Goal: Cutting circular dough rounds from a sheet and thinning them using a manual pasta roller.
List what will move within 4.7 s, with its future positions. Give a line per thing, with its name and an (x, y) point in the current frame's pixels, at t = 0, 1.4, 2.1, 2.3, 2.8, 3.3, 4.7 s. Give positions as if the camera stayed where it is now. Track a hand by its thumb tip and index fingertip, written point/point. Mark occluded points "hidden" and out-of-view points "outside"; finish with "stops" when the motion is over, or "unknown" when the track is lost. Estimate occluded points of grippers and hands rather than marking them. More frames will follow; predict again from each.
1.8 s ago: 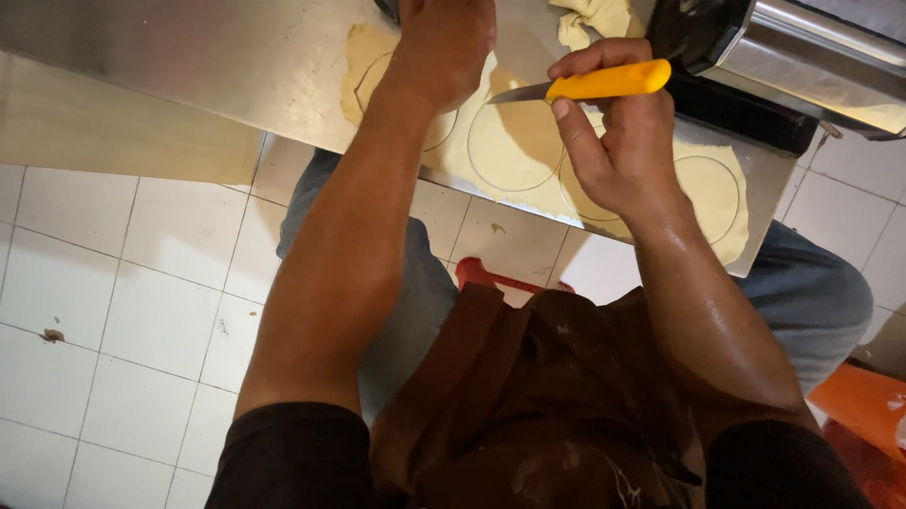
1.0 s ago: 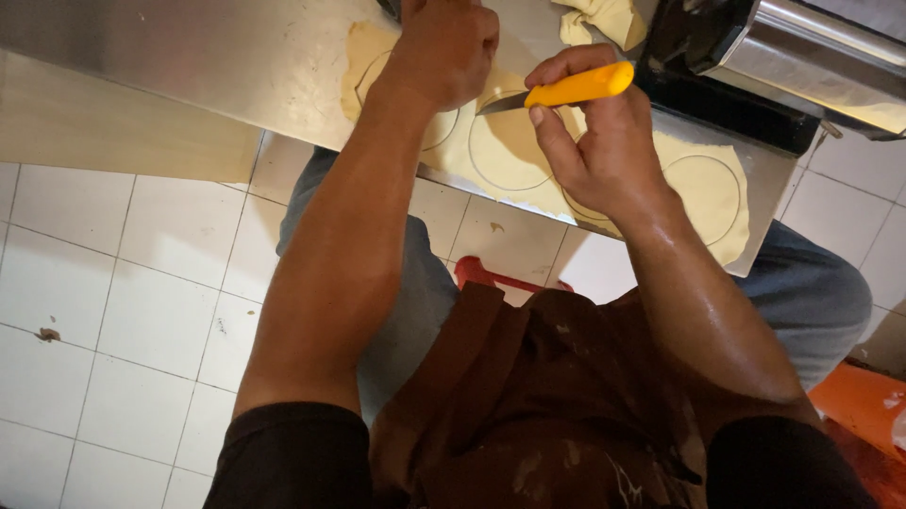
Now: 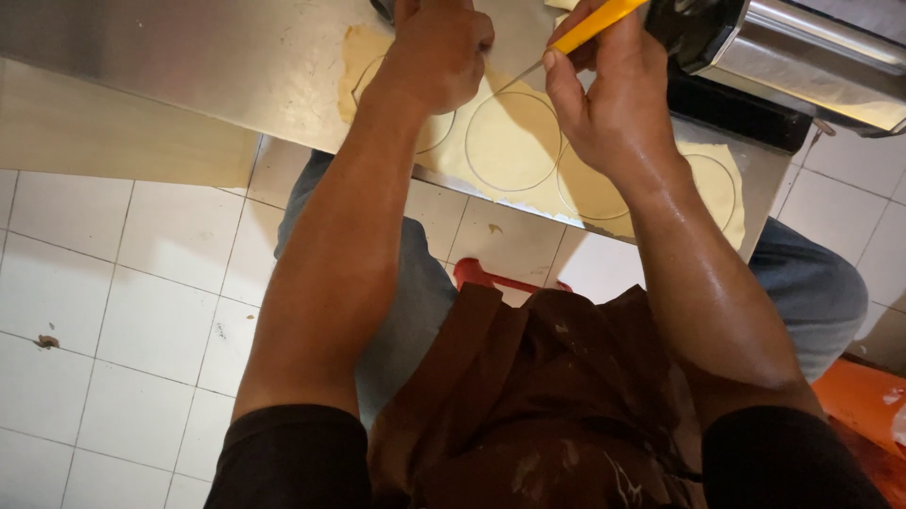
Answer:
yellow-handled knife: (573, 38) (646, 35) (533, 20) (539, 6) stops
dough sheet with circular cutouts: (555, 177) (555, 174) (524, 129) (557, 133) outside outside outside
dough round: (708, 192) (708, 192) (708, 192) (708, 192) (708, 192) (708, 192) (697, 214)
left hand: (470, 52)/(485, 60) (459, 61)/(487, 64) (432, 57)/(466, 21) (470, 114)/(534, 55) outside (791, 225)/(781, 234) (691, 173)/(694, 172)
right hand: (552, 52)/(569, 28) (614, 40)/(632, 22) (538, 28)/outside (554, 4)/outside outside unknown

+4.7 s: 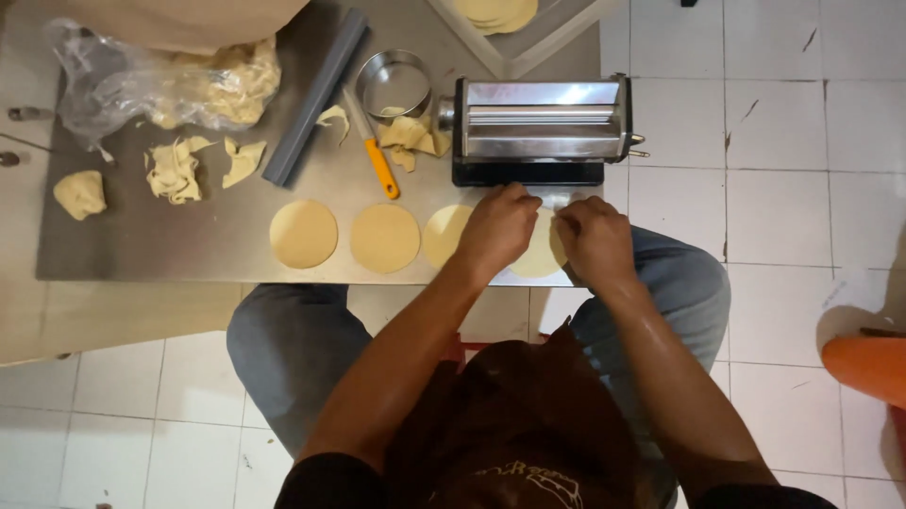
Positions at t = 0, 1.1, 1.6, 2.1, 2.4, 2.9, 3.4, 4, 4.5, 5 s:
dough round: (539, 245) outside outside outside outside outside outside outside hidden hidden
dough round: (446, 235) (446, 235) (446, 235) (446, 235) (446, 235) (464, 242) (447, 252) outside hidden hidden
left hand: (531, 216)/(535, 214) (392, 169)/(399, 160) (318, 136)/(327, 130) (363, 158)/(363, 151) (438, 205)/(445, 193) (459, 205)/(461, 207) (435, 228)/(440, 224) (396, 157)/(402, 155) (389, 152)/(396, 150) (396, 150)/(398, 143)
right hand: (559, 223)/(562, 216) outside outside outside (475, 226)/(461, 198) (479, 209)/(484, 207) (464, 248)/(449, 212) outside unknown

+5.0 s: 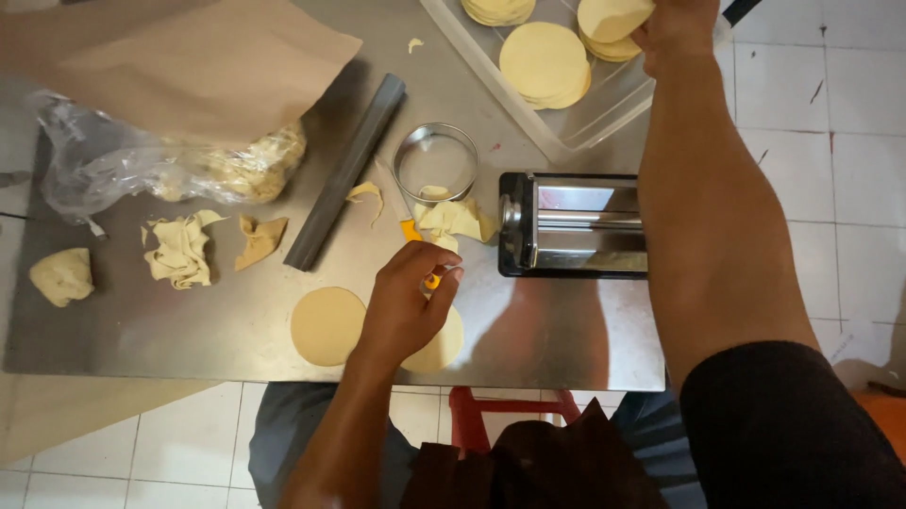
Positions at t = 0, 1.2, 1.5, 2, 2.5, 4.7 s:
dough round: (437, 341) (437, 341) (434, 339) (433, 346) (436, 345) (623, 18)
left hand: (454, 271)/(457, 263) (408, 298)/(417, 295) (417, 304)/(427, 301) (421, 322)/(433, 317) (439, 321)/(448, 312) (413, 276)/(416, 250)

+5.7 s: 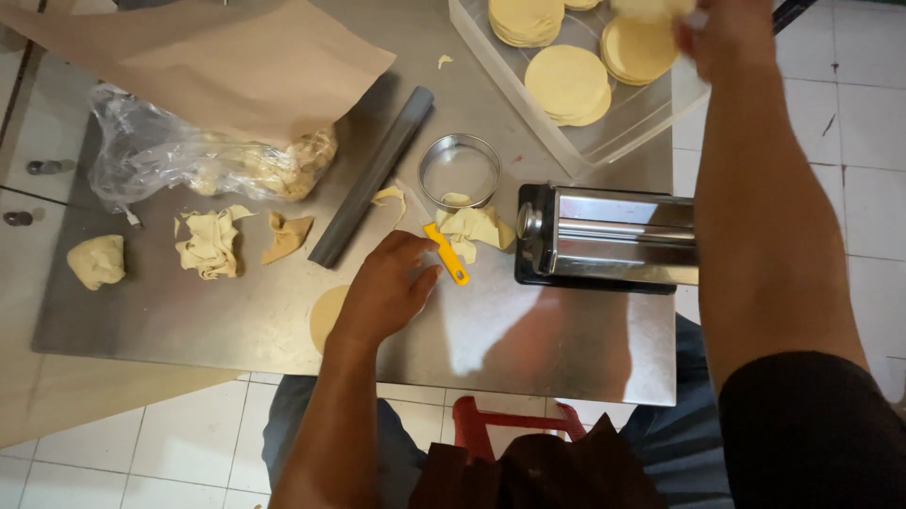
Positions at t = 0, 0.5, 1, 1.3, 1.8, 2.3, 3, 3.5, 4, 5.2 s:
dough round: (651, 7) (622, 55) (622, 55) (627, 43) (624, 43) (620, 40) (636, 26) (626, 42) (634, 48) (634, 48)
dough round: (328, 320) (328, 320) (328, 320) (328, 320) (328, 320) (328, 320) (328, 320) (328, 320) (328, 320) (349, 338)
left hand: (434, 270)/(435, 247) (332, 280)/(337, 262) (355, 318)/(360, 292) (413, 290)/(420, 274) (446, 282)/(453, 267) (443, 279)/(450, 265) (440, 279)/(446, 259) (442, 279)/(448, 259) (315, 261)/(315, 251) (324, 332)/(333, 317)
right hand: (698, 12)/outside (635, 38)/(626, 5) (571, 54)/(572, 41) (640, 29)/(644, 23) (627, 51)/(634, 49) (636, 49)/(648, 37) (645, 37)/(661, 19) (631, 54)/(641, 50) (652, 36)/(639, 40) (341, 363)/(332, 302)

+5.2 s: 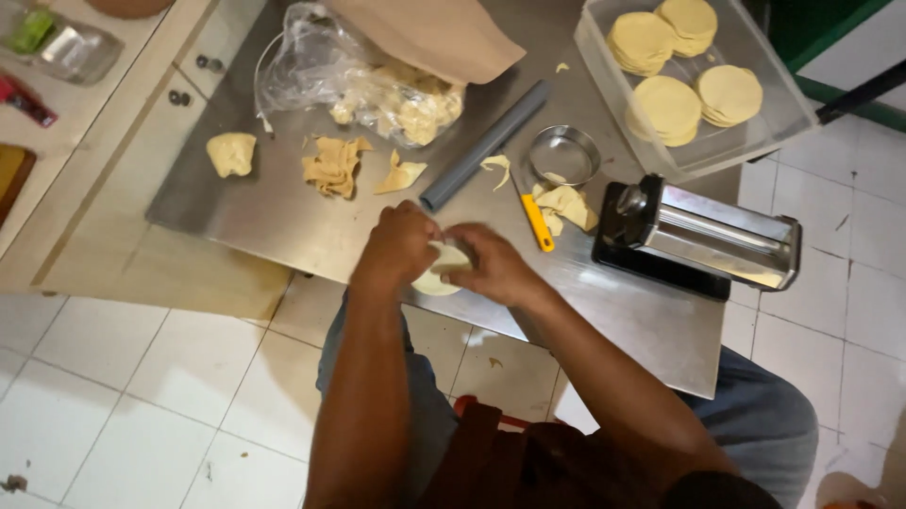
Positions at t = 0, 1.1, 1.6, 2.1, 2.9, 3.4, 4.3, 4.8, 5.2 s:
dough round: (442, 269) (784, 48) (729, 94) stops
lump of dough: (231, 154) (231, 154) (231, 154) (231, 154) (231, 155) (348, 180) (472, 259) stops
gray pipe rolling pin: (484, 146) (484, 146) (484, 146) (484, 146) (484, 146) (484, 146) (478, 153) (433, 282) (532, 385)
left hand: (433, 252)/(437, 244) (499, 183)/(499, 165) (500, 181)/(499, 164) (512, 228)/(517, 211) (509, 295)/(510, 295) (534, 310)/(533, 307) (437, 213)/(430, 177) (348, 346)/(354, 314) (482, 399)/(497, 354)
right hand: (445, 279)/(448, 227) (776, 75)/(790, 67) (741, 120)/(769, 107) (734, 23)/outside (235, 174)/(201, 147) (341, 199)/(320, 158) (537, 373)/(533, 345) (611, 456)/(642, 391) (563, 442)/(575, 427)

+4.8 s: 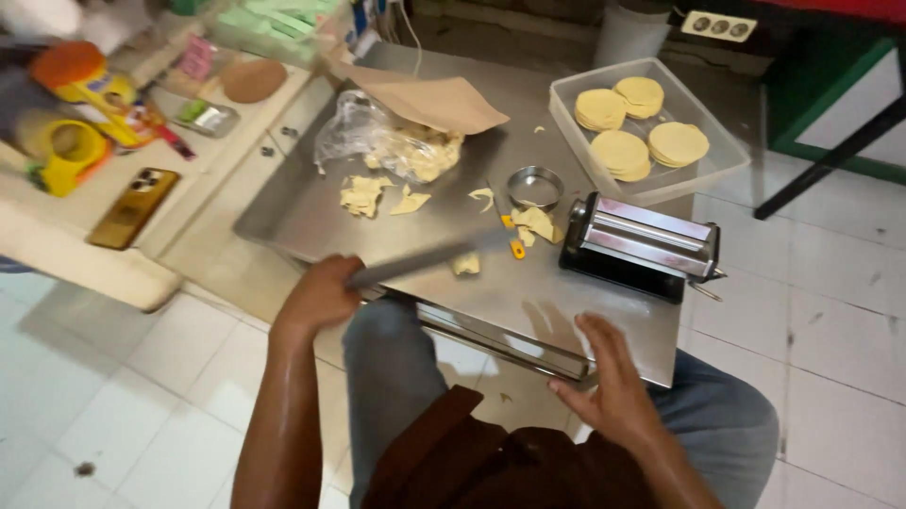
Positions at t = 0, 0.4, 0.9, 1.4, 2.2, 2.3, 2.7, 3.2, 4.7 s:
yellow-handled knife: (508, 225) (508, 225) (508, 225) (508, 225) (508, 225) (508, 225) (508, 225) (508, 225) (522, 255)
gray pipe rolling pin: (425, 259) (496, 337) (516, 360) (509, 377) (521, 353) (511, 334) (466, 251) (479, 254) (373, 226)
left hand: (356, 295)/(363, 276) (440, 313)/(454, 285) (493, 263)/(475, 249) (489, 191)/(458, 162) (464, 195)/(452, 180) (449, 207)/(466, 201) (425, 262)/(431, 247) (453, 216)/(429, 187) (363, 276)/(344, 268)
right hand: (552, 385)/(573, 326) (527, 397)/(539, 388) (550, 405)/(548, 398) (550, 406)/(557, 408) (546, 392)/(556, 383) (552, 382)/(556, 363) (512, 267)/(505, 243) (498, 220)/(508, 197) (521, 281)/(523, 261)

